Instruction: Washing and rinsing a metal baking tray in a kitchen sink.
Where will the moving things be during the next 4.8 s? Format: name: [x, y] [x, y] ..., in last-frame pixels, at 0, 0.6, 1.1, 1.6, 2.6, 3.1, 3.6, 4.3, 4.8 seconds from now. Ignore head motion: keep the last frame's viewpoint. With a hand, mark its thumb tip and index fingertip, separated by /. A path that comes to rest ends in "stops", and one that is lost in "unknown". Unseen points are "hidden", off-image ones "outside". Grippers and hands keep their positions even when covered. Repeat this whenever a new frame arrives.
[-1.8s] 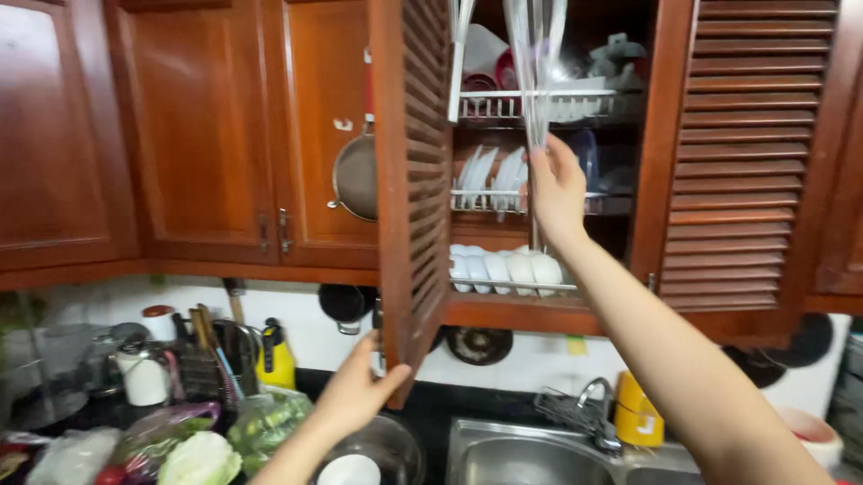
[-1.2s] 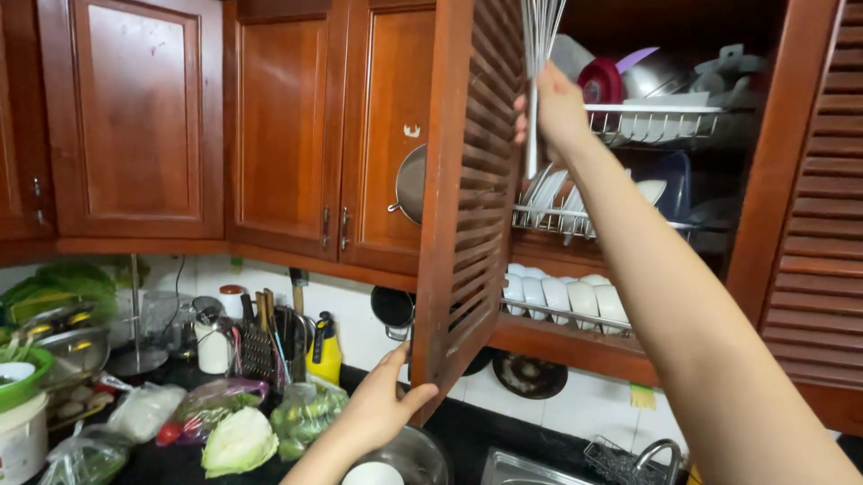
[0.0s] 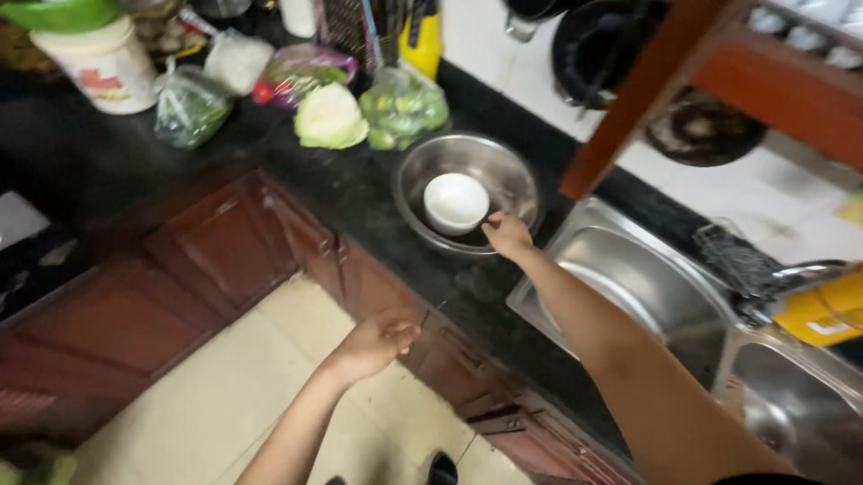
white ceramic bowl with pink flowers: [456, 202] [462, 208] [632, 269] [855, 308] outside hidden hidden hidden hidden
white plastic scraper: hidden hidden hidden hidden outside outside [821, 144] [564, 324] [673, 475]
left hand: [418, 332]/[418, 317] [415, 375]/[413, 365] [571, 337]/[558, 315] [788, 285]/[758, 276] [653, 224]/[655, 220] [619, 217]/[617, 205] [552, 164]/[547, 143] [567, 250]/[549, 228] [447, 247]/[453, 243]
right hand: [483, 225]/[488, 221] [470, 224]/[468, 213] [659, 313]/[654, 303] outside/[860, 331] outside outside outside [598, 327]/[595, 325] outside/[710, 481]

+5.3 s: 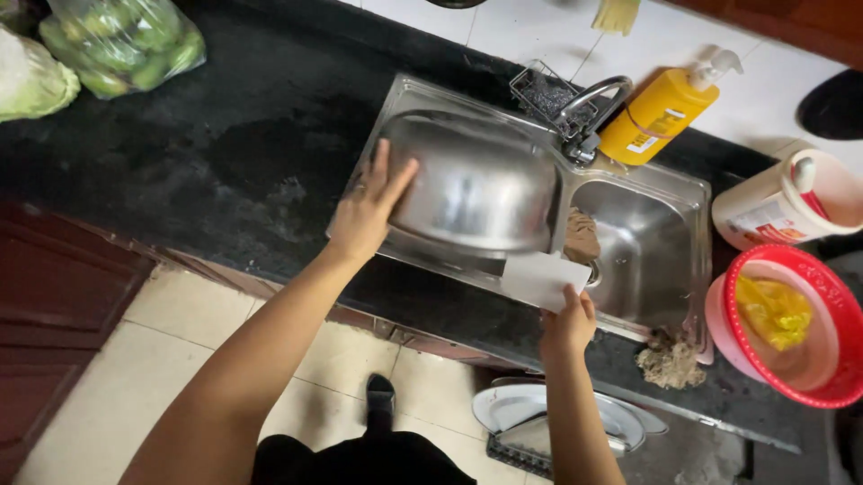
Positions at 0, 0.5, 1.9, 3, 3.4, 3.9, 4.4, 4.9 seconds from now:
large stainless steel basin: [465, 182] [361, 164] outside outside hidden hidden hidden hidden
white plastic scraper: [543, 280] [493, 255] outside outside outside outside outside outside
left hand: [375, 201]/[412, 162] [310, 247]/[269, 188] outside outside outside outside outside outside
right hand: [571, 285]/[570, 285] [514, 249]/[502, 246] outside outside outside outside outside outside

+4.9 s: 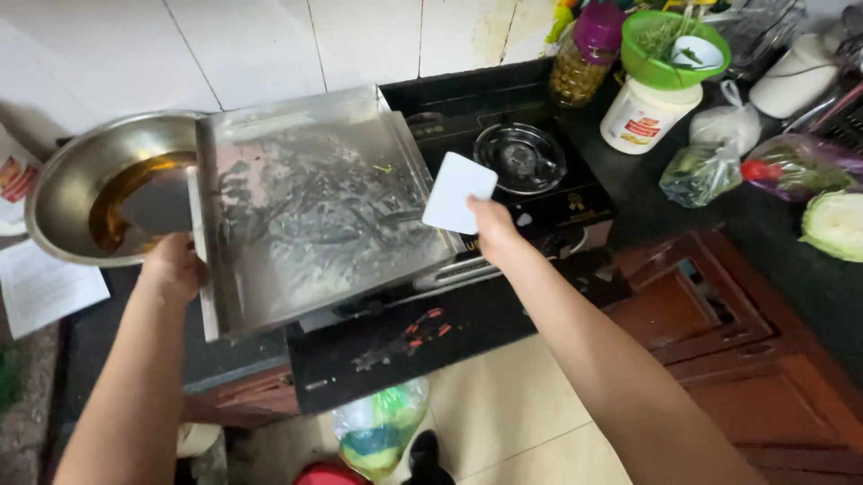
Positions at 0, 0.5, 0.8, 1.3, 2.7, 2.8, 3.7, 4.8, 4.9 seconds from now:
white plastic scraper: [458, 193] [490, 190] [654, 273] outside outside outside outside [828, 394] [828, 399]
metal baking tray: [324, 209] [361, 176] [518, 156] outside outside outside outside outside outside
left hand: [191, 233]/[204, 234] [212, 228]/[232, 227] [369, 201]/[379, 204] [655, 324]/[665, 332] [854, 346]/[859, 338] [851, 347]/[859, 339] [860, 351]/outside stops
right hand: [470, 198]/[461, 198] [498, 194]/[486, 193] [654, 282]/[637, 273] outside outside outside outside [818, 406]/[826, 381] [821, 408]/[826, 385]

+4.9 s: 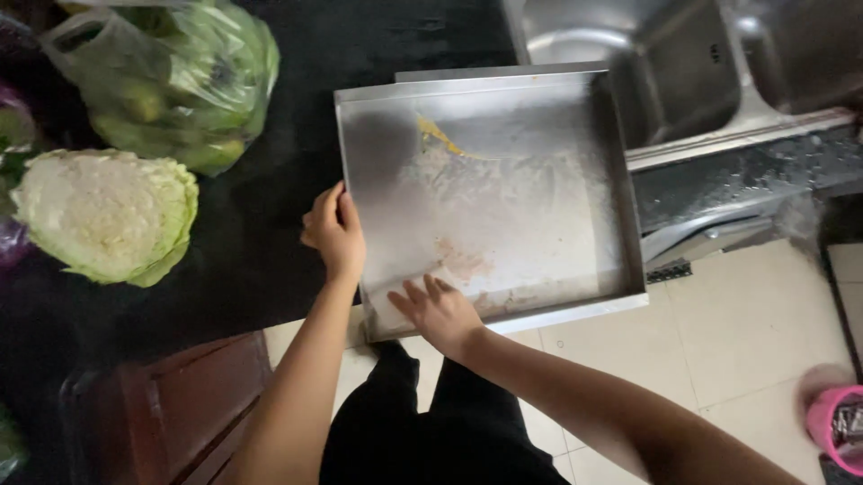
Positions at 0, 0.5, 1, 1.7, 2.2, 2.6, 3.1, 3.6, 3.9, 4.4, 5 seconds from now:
white plastic scraper: [409, 296] [579, 169] [554, 146] [415, 189] [445, 264] [616, 213] [524, 185] [464, 210] [471, 294] [618, 223] [444, 252]
metal baking tray: [488, 199] [474, 201] [479, 197] [476, 202] [477, 198] [470, 195] [473, 191] [476, 190] [479, 184] [472, 185] [474, 179]
right hand: [418, 311]/[390, 288] [592, 178]/[591, 194] [554, 159]/[565, 143] [444, 198]/[413, 177] [472, 278]/[452, 249] [611, 223]/[624, 222] [520, 210]/[533, 198] [493, 216]/[471, 191] [496, 298]/[471, 273] [622, 239]/[629, 233] [457, 279]/[461, 263]

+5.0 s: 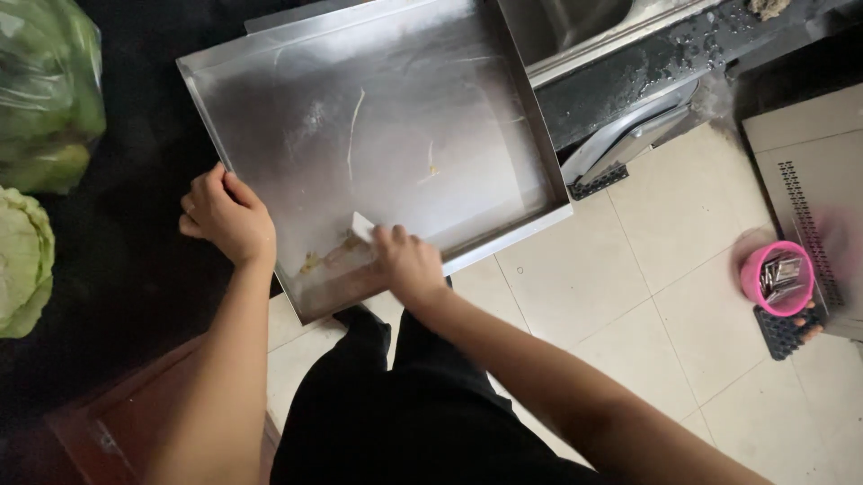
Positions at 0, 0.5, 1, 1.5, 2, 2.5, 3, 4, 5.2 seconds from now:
white plastic scraper: [364, 229] [524, 151] [421, 144] [367, 178] [418, 88] [443, 47] [505, 165] [519, 119] [351, 211]
metal baking tray: [375, 145] [368, 152] [373, 143] [364, 150] [366, 151] [373, 143] [364, 134] [354, 118] [359, 130]
left hand: [233, 178]/[225, 169] [229, 175]/[224, 163] [230, 168]/[224, 158] [217, 173]/[210, 162] [221, 172]/[212, 162] [228, 173]/[223, 165] [225, 167]/[221, 155] [218, 166]/[212, 154] [211, 154]/[203, 140]
right hand: [384, 254]/[385, 236] [528, 181]/[535, 161] [447, 181]/[427, 142] [384, 182]/[380, 168] [437, 96]/[426, 80] [466, 46]/[438, 36] [515, 191]/[501, 153] [517, 128]/[518, 119] [358, 212]/[368, 188]

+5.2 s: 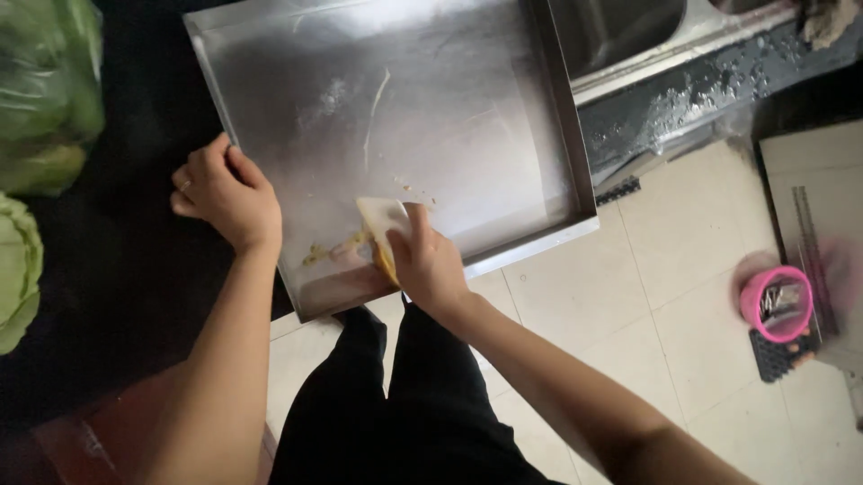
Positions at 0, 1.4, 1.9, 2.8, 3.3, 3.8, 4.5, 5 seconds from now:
white plastic scraper: [384, 232] [422, 167] [424, 87] [286, 284] [372, 255] [361, 244] [371, 243] [369, 171]
metal baking tray: [398, 141] [393, 148] [386, 152] [384, 149] [388, 155] [389, 160] [385, 157] [392, 159]
left hand: [237, 154]/[230, 139] [227, 161]/[218, 150] [219, 165]/[209, 156] [216, 165]/[203, 156] [215, 163]/[200, 157] [216, 163]/[206, 158] [210, 164]/[200, 158] [208, 161]/[198, 157]
right hand: [392, 234]/[405, 209] [433, 150]/[425, 146] [414, 82]/[419, 65] [320, 303]/[294, 321] [397, 264]/[381, 297] [381, 237]/[358, 261] [384, 256]/[373, 271] [369, 169]/[362, 146]

